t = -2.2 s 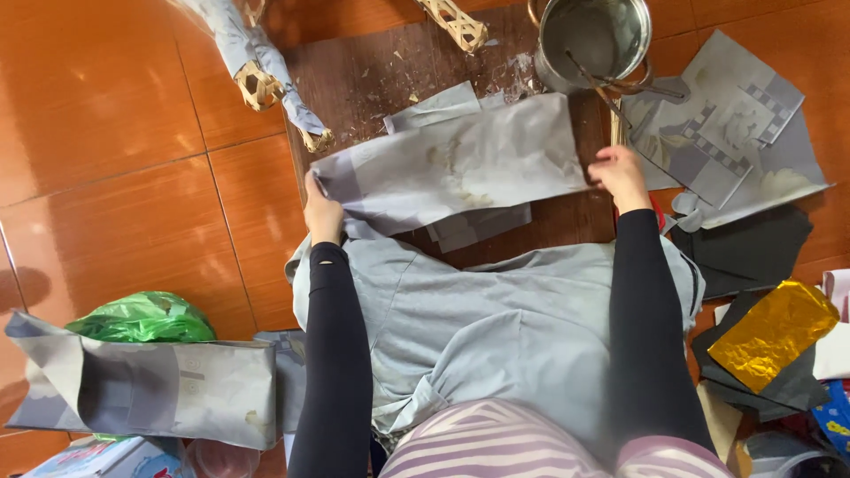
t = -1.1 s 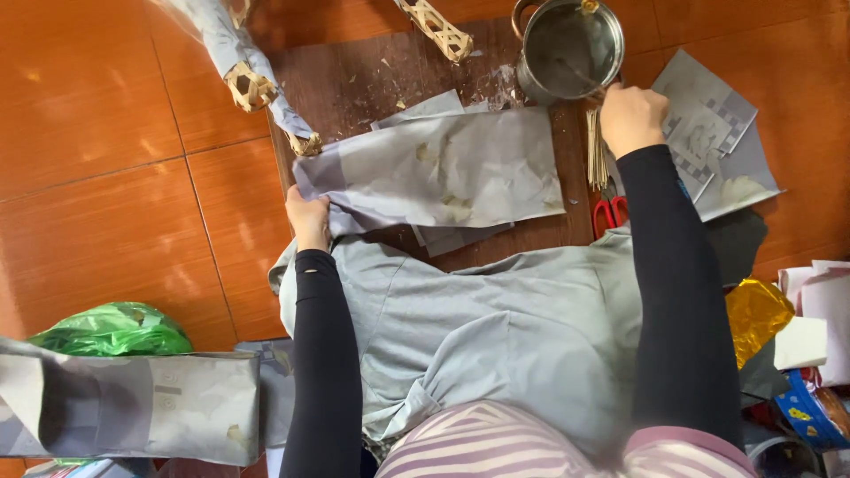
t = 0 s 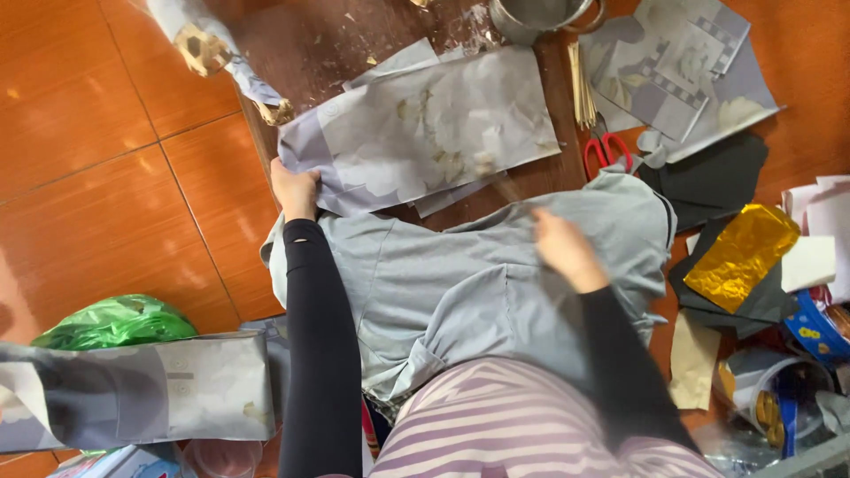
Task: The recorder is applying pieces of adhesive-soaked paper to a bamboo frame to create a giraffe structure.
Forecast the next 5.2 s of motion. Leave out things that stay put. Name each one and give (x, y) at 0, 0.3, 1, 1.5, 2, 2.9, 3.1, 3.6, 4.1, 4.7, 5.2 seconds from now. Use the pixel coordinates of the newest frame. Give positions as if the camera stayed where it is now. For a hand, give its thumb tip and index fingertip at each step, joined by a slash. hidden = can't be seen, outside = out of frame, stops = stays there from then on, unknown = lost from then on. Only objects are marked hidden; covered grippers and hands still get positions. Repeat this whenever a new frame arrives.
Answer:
grey patterned paper sheet: (422, 133) (424, 134) (411, 136) (417, 138) (421, 131) (390, 156) (393, 160) (396, 149) (395, 147) (411, 138) (404, 134)
long glue brush: (507, 189) (486, 167) (438, 118) (551, 124) (525, 123) (470, 122) (365, 203) (301, 193) (323, 227) (349, 187) (435, 117)
left hand: (317, 169)/(288, 154) (317, 170)/(292, 156) (312, 177)/(288, 164) (312, 179)/(285, 166) (309, 177)/(290, 164) (299, 192)/(285, 184) (301, 193)/(288, 185) (311, 183)/(315, 187) (296, 179)/(303, 181) (307, 184)/(302, 176) (308, 180)/(293, 174)
right hand: (540, 226)/(535, 212) (513, 191)/(521, 175) (458, 161)/(457, 134) (566, 170)/(570, 157) (581, 216)/(583, 210) (496, 163)/(496, 147) (414, 221)/(393, 200) (356, 216)/(328, 200) (372, 254)/(350, 228) (385, 204)/(382, 196) (451, 150)/(448, 136)

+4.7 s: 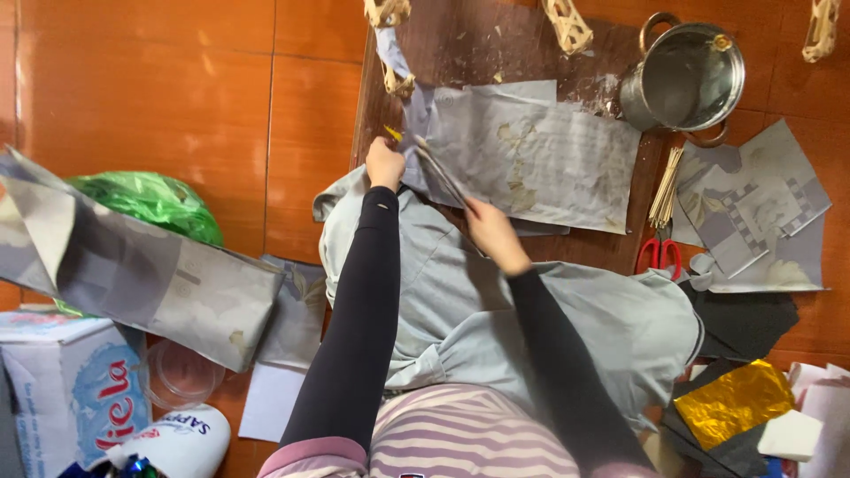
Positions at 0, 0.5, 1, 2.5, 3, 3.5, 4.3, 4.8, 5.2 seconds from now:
grey patterned paper sheet: (525, 159) (522, 153) (504, 177) (560, 182) stops
long glue brush: (444, 175) (556, 151) hidden hidden hidden hidden hidden hidden hidden
woven bamboo giraffe frame: (390, 27) (390, 27) (390, 27) outside (593, 141) (525, 130) (533, 148) (540, 132) (540, 107)
left hand: (392, 151)/(390, 142) (396, 149)/(385, 137) (405, 154)/(402, 138) (430, 155)/(397, 102) (451, 220)/(447, 201) (451, 213)/(452, 200) (460, 213)/(455, 192) (452, 203)/(451, 190) (439, 190)/(438, 166)
right hand: (468, 207)/(466, 197) (554, 188)/(556, 173) (658, 114)/(671, 105) (531, 89)/outside (536, 233)/(529, 218) (514, 232)/(514, 222) (522, 227)/(525, 212) (515, 233)/(523, 216) (534, 226)/(541, 215)

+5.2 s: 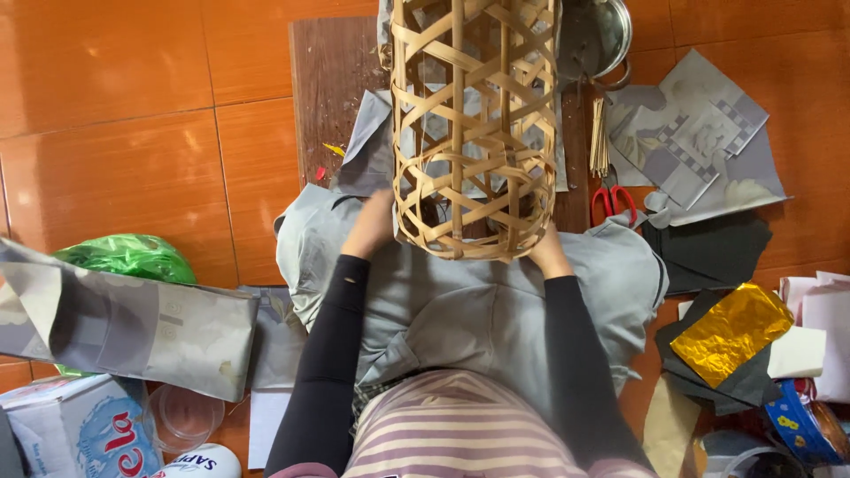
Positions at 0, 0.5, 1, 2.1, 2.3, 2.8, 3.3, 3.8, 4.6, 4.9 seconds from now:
grey patterned paper sheet: (375, 143) (385, 131) (398, 137) (591, 163) (588, 170) (578, 159) (570, 134) (589, 152) (392, 264) (396, 241)
woven bamboo giraffe frame: (474, 119) (490, 119) (490, 119) (490, 119) (490, 119) (479, 159) (483, 150) (486, 155) (498, 204) (494, 192)
left hand: (410, 215)/(403, 193) (385, 174)/(380, 147) (367, 150)/(365, 144) (326, 224)/(332, 197) (296, 255)/(299, 257) (398, 175)/(405, 132) (378, 203)/(384, 174) (362, 199)/(368, 168) (392, 174)/(393, 141) (398, 184)/(399, 152)
right hand: (511, 228)/(516, 216) (574, 141)/(569, 146) (572, 135)/(571, 141) (668, 222)/(667, 169) (664, 236)/(657, 180) (662, 230)/(641, 176) (653, 230)/(639, 182) (650, 236)/(641, 192) (638, 227)/(628, 186) (636, 244)/(622, 204)

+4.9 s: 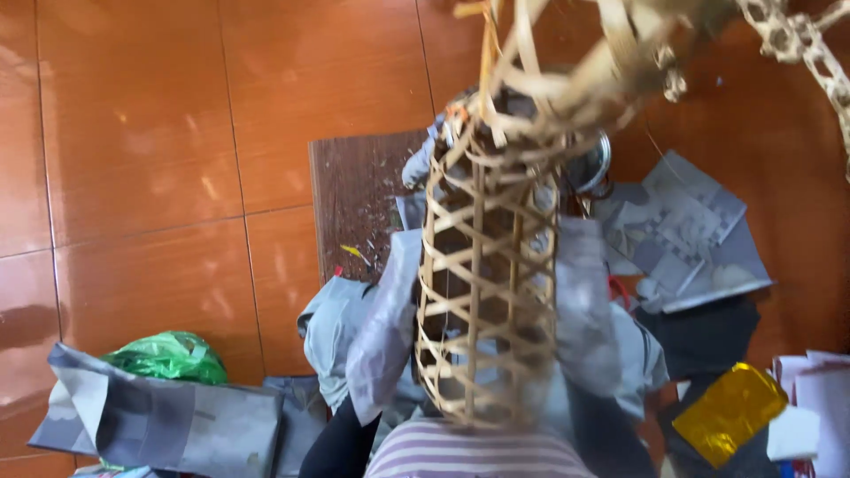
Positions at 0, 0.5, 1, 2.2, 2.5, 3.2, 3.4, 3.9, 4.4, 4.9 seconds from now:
grey patterned paper sheet: (396, 312) (564, 278) (454, 250) (469, 252) (464, 258) (455, 234) (451, 228) (435, 232) (442, 236) (445, 227)
woven bamboo giraffe frame: (489, 259) (480, 192) (477, 209) (475, 199) (477, 193) (442, 179) (436, 177) (423, 173) (438, 180) (428, 167)
left hand: (398, 256)/(398, 227) (430, 290)/(436, 238) (451, 306)/(471, 260) (482, 257)/(400, 177) (464, 227)/(398, 161) (426, 194)/(389, 140) (413, 187)/(378, 142) (395, 188)/(360, 145) (410, 192)/(376, 144) (381, 178)/(363, 149)
right hand: (623, 312)/(606, 274) (556, 312)/(539, 277) (540, 305)/(520, 238) (464, 327)/(466, 268) (463, 324)/(456, 267) (516, 365)/(518, 329) (513, 328)/(515, 328) (509, 340)/(505, 334) (504, 348)/(506, 344) (528, 337)/(521, 326)

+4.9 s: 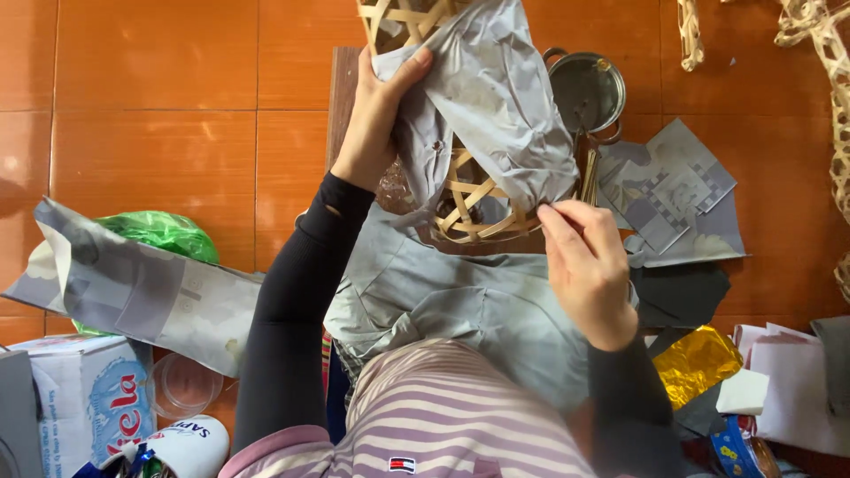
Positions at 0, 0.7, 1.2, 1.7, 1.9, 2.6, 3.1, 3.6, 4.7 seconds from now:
grey patterned paper sheet: (478, 113) (411, 35) (415, 53) (429, 63) (431, 68) (430, 56) (444, 74) (447, 83) (507, 68)
woven bamboo giraffe frame: (458, 80) (389, 43) (395, 53) (395, 55) (390, 55) (382, 46) (391, 60) (403, 69) (435, 54)
left hand: (422, 57)/(403, 35) (337, 72)/(363, 52) (342, 88)/(369, 65) (346, 93)/(366, 70) (347, 94)/(363, 73) (343, 95)/(358, 71) (351, 93)/(333, 80) (357, 81)/(315, 72) (351, 143)/(316, 105)
right hand: (543, 228)/(541, 209) (437, 223)/(439, 213) (473, 201)/(493, 176) (486, 189)/(513, 173) (484, 193)/(498, 183) (497, 201)/(507, 198) (504, 185)/(527, 185) (498, 193)/(479, 178) (493, 169)/(494, 161)

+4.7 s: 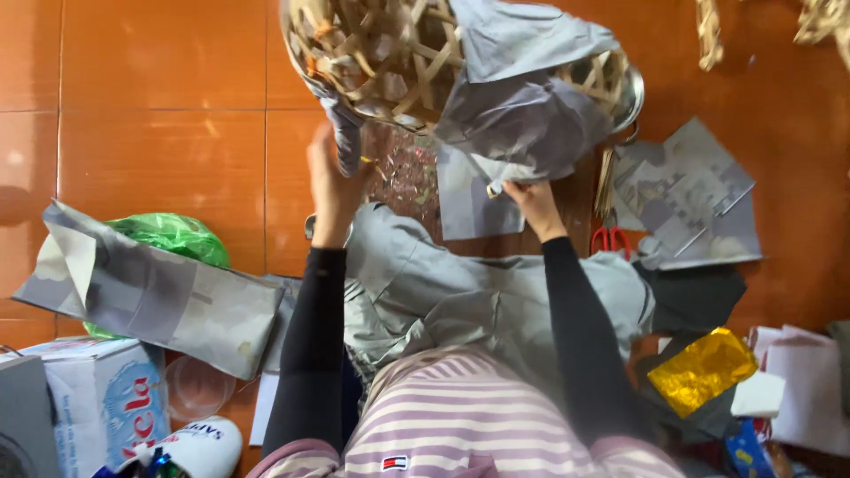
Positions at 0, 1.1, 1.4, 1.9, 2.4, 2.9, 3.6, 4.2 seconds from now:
grey patterned paper sheet: (525, 82) (543, 95) (541, 95) (556, 105) (547, 101) (552, 88) (379, 105) (347, 172)
woven bamboo giraffe frame: (452, 66) (460, 78) (457, 78) (468, 88) (461, 87) (472, 77) (359, 90) (362, 181)
left hand: (365, 157)/(331, 120) (395, 170)/(367, 137) (357, 164)/(354, 133) (361, 97)/(372, 83) (355, 105)/(367, 93) (383, 194)/(376, 159) (332, 193)/(333, 171) (263, 203)/(247, 171)
right hand: (506, 181)/(507, 173) (511, 179)/(513, 168) (514, 182)/(522, 163) (520, 181)/(519, 175) (519, 182)/(518, 182) (514, 185)/(520, 170) (583, 146)/(605, 79) (525, 220)/(536, 210)

